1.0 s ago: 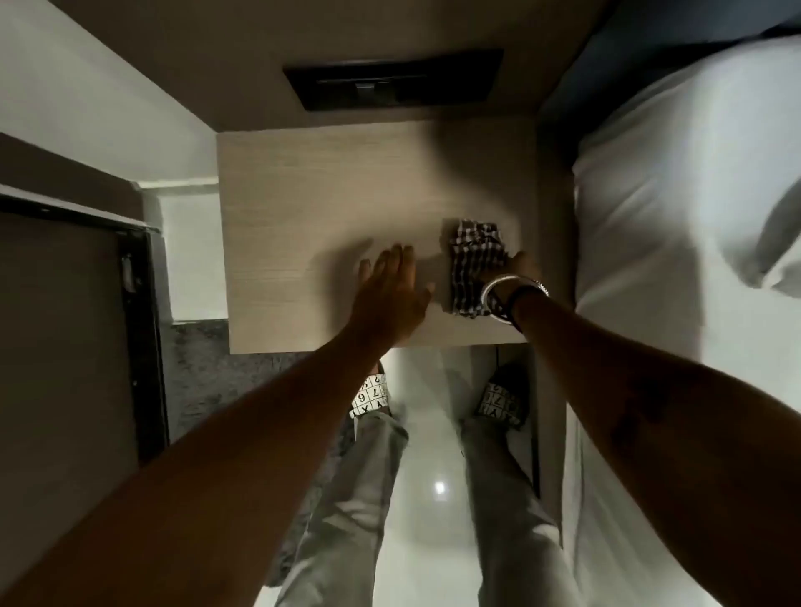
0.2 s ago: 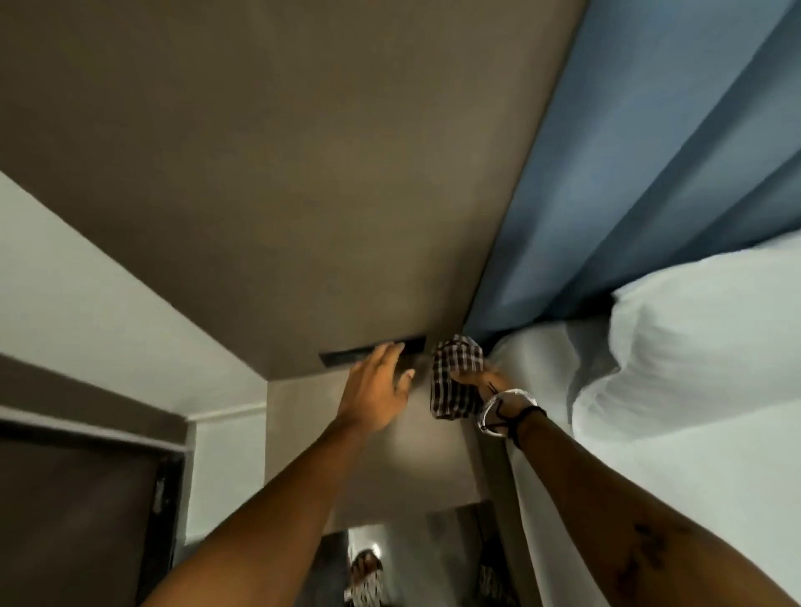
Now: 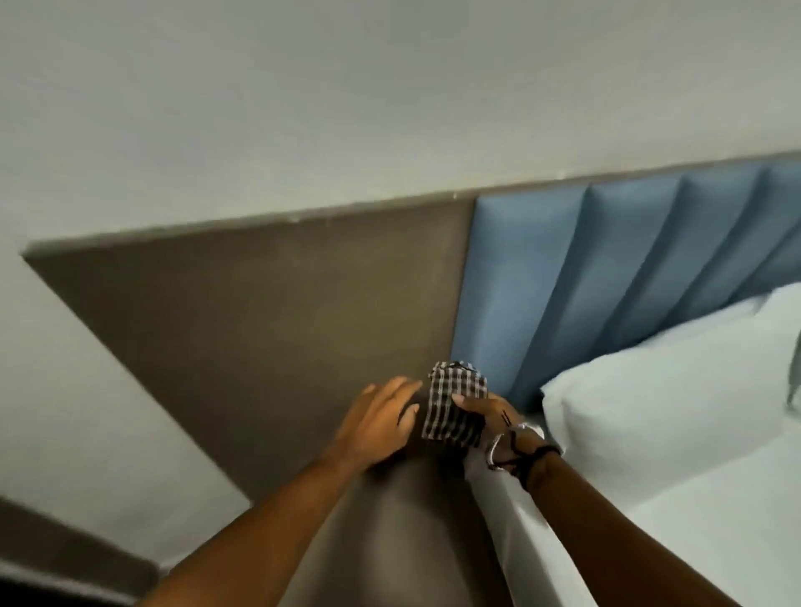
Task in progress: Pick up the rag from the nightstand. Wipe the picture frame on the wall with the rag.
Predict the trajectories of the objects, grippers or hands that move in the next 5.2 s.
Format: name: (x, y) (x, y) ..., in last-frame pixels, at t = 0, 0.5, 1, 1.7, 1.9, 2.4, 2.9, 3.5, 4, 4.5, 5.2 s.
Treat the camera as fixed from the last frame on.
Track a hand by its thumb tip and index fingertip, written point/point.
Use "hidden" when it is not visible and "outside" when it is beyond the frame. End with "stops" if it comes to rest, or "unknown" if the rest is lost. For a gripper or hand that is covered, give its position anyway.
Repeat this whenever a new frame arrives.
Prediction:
black and white checkered rag: (453, 403) outside outside outside outside outside outside outside outside outside outside
left hand: (415, 403)/(418, 376) outside unknown
right hand: (454, 395)/(448, 392) outside outside outside outside outside outside outside outside outside outside

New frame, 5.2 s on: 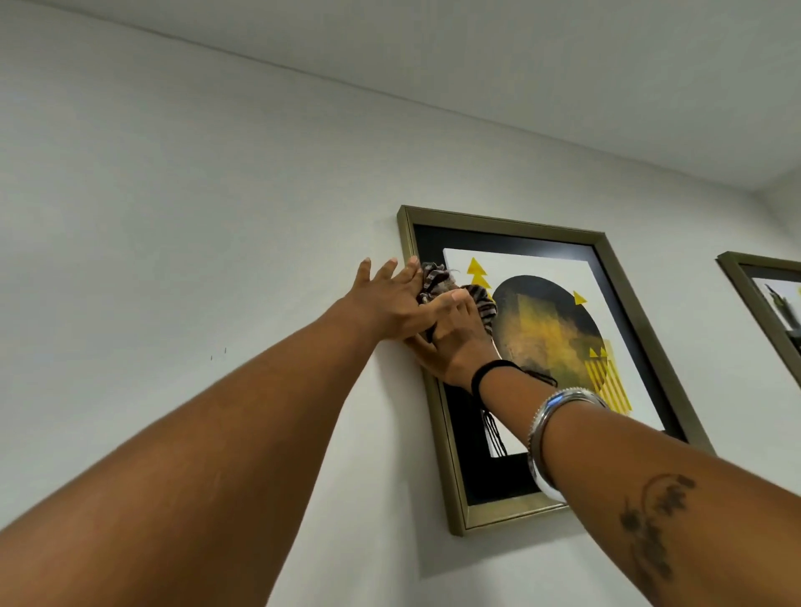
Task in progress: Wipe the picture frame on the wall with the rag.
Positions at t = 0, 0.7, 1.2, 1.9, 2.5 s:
black and white checkered rag: (453, 300) (478, 463) (573, 491) (522, 492) (608, 468)
left hand: (456, 297)/(422, 265) (448, 377)/(422, 267) stops
right hand: (401, 328)/(424, 280) (430, 517)/(458, 427) (537, 541)/(553, 465) (456, 502)/(496, 470) (563, 485)/(581, 451)

